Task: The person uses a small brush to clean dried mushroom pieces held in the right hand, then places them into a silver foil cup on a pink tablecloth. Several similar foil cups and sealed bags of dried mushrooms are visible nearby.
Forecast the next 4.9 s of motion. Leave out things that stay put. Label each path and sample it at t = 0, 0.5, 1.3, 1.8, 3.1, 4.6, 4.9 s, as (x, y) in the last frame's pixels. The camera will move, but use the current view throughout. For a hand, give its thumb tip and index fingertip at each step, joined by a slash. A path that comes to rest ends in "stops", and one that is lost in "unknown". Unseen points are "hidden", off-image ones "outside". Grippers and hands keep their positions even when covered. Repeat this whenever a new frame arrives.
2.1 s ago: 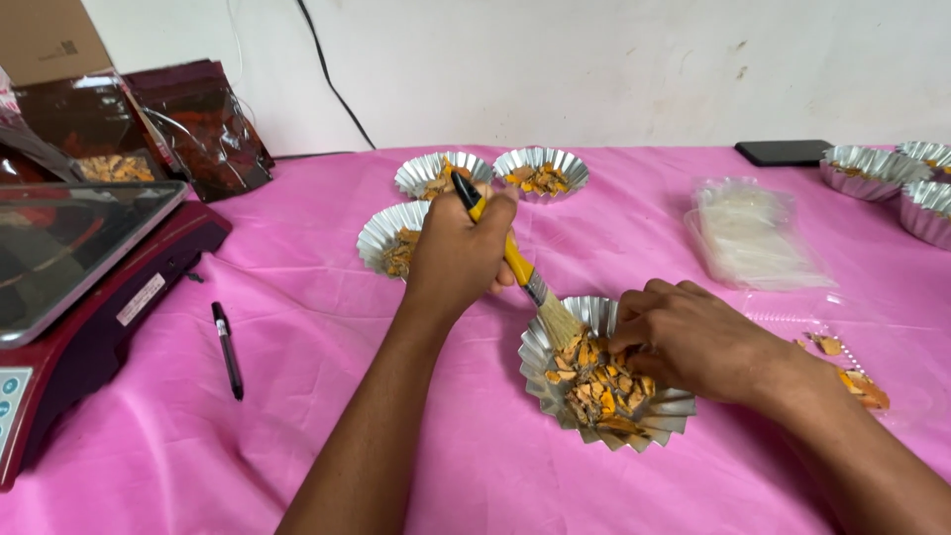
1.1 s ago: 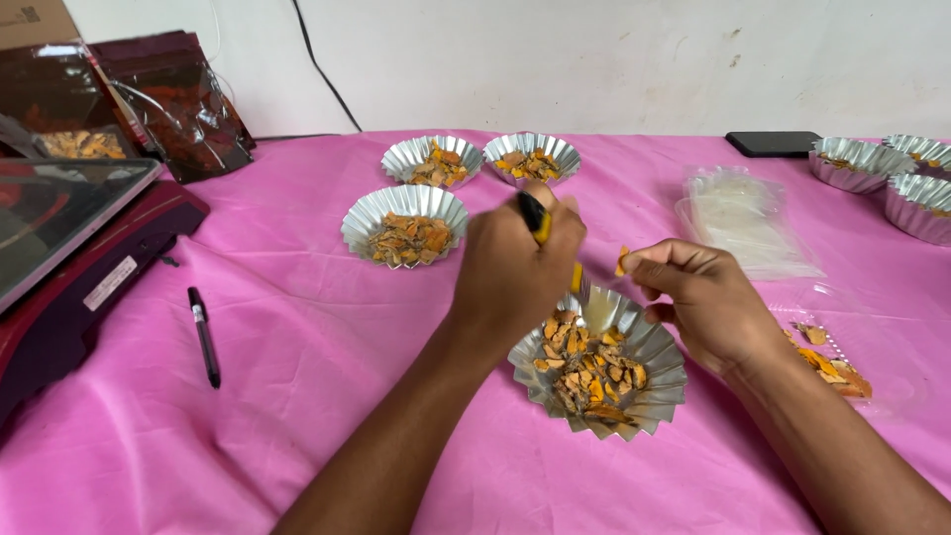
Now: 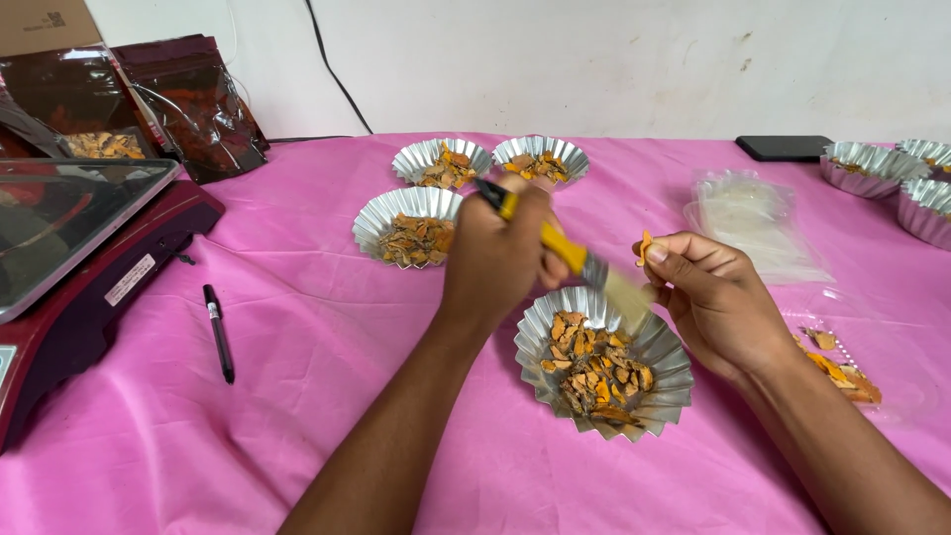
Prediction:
small yellow brush with black handle tip: (563, 250) (537, 215) (536, 256) (544, 262) (542, 229) (555, 220) (570, 231)
small orange-brown dried mushroom piece: hidden hidden hidden hidden (635, 254) (665, 249) (653, 251)
left hand: (545, 185)/(553, 217) (501, 164)/(524, 194) (527, 197)/(516, 238) (541, 205)/(531, 248) (525, 176)/(531, 204) (550, 174)/(549, 207) (563, 182)/(554, 226)
right hand: (653, 258)/(648, 260) (645, 261)/(639, 264) (763, 316)/(789, 333) (649, 387)/(647, 391) (645, 258)/(636, 262) (668, 255)/(671, 253) (658, 253)/(656, 256)

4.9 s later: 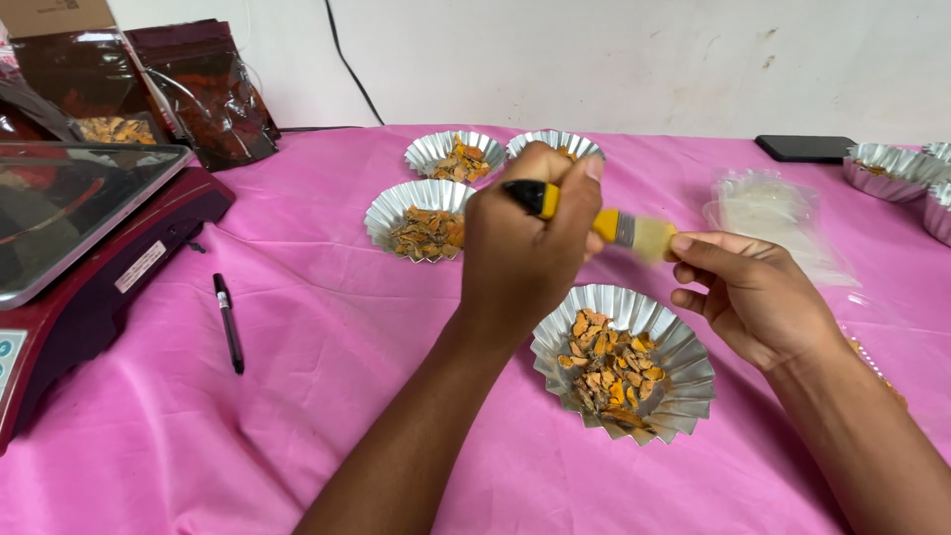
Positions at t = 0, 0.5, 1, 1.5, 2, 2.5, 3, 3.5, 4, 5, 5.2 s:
small yellow brush with black handle tip: (594, 220) (613, 258) (625, 275) (612, 266) (578, 262) (592, 280) (585, 273) (585, 258) (588, 257) (568, 240) (566, 213)
small orange-brown dried mushroom piece: (672, 245) (670, 243) (670, 239) (715, 257) hidden hidden hidden hidden hidden hidden hidden
thin orange dried mushroom piece: hidden hidden hidden hidden hidden hidden hidden (620, 276) (637, 247) (660, 241) (659, 255)
left hand: (590, 169)/(578, 215) (643, 217)/(607, 255) (654, 238)/(625, 266) (640, 236)/(605, 267) (602, 222)/(571, 266) (618, 241)/(591, 269) (611, 237)/(584, 266) (606, 210)/(580, 262) (589, 213)/(575, 251) (560, 178)/(567, 234) (528, 157)/(549, 203)
right hand: (677, 247)/(674, 251) (683, 246)/(680, 251) (679, 244)/(674, 250) (719, 264)/(714, 277) (677, 340)/(646, 335) (585, 333)/(601, 328) (600, 329)/(620, 334) (632, 272)/(626, 280) (647, 256)/(645, 268) (672, 244)/(664, 263) (673, 243)/(655, 260)

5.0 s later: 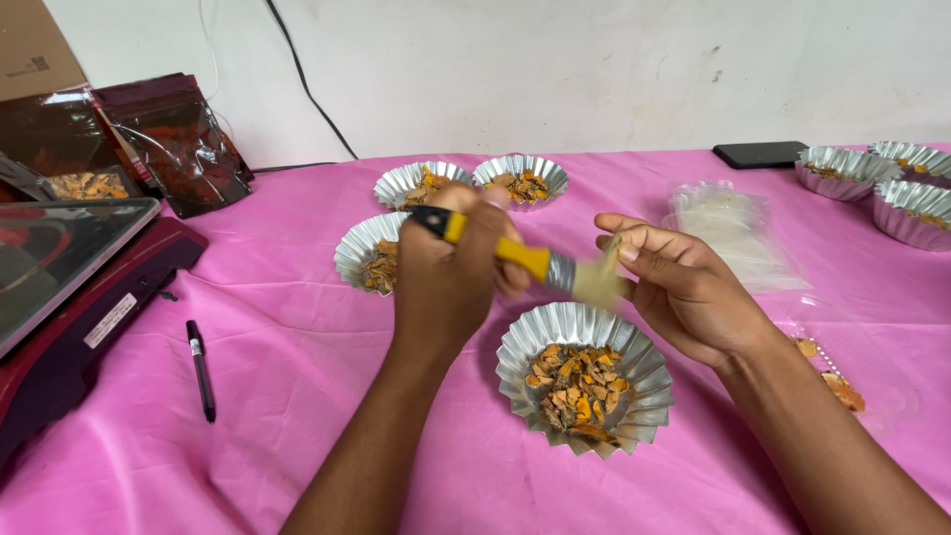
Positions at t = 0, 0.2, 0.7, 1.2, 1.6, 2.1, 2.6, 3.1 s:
small yellow brush with black handle tip: (517, 254) (510, 229) (519, 264) (515, 268) (510, 266) (534, 277) (537, 273) (552, 254)
thin orange dried mushroom piece: (614, 248) (612, 262) (719, 273) hidden hidden hidden hidden hidden
left hand: (503, 197)/(516, 249) (469, 181)/(495, 221) (519, 219)/(500, 268) (518, 225)/(506, 265) (522, 218)/(503, 264) (540, 241)/(526, 275) (529, 222)/(526, 265) (550, 215)/(541, 263)
right hand: (625, 251)/(620, 269) (623, 249)/(608, 266) (725, 270)/(714, 285) (585, 341)/(572, 341) (547, 347)/(539, 352) (601, 266)/(592, 269) (601, 264)/(591, 270) (612, 257)/(615, 274)

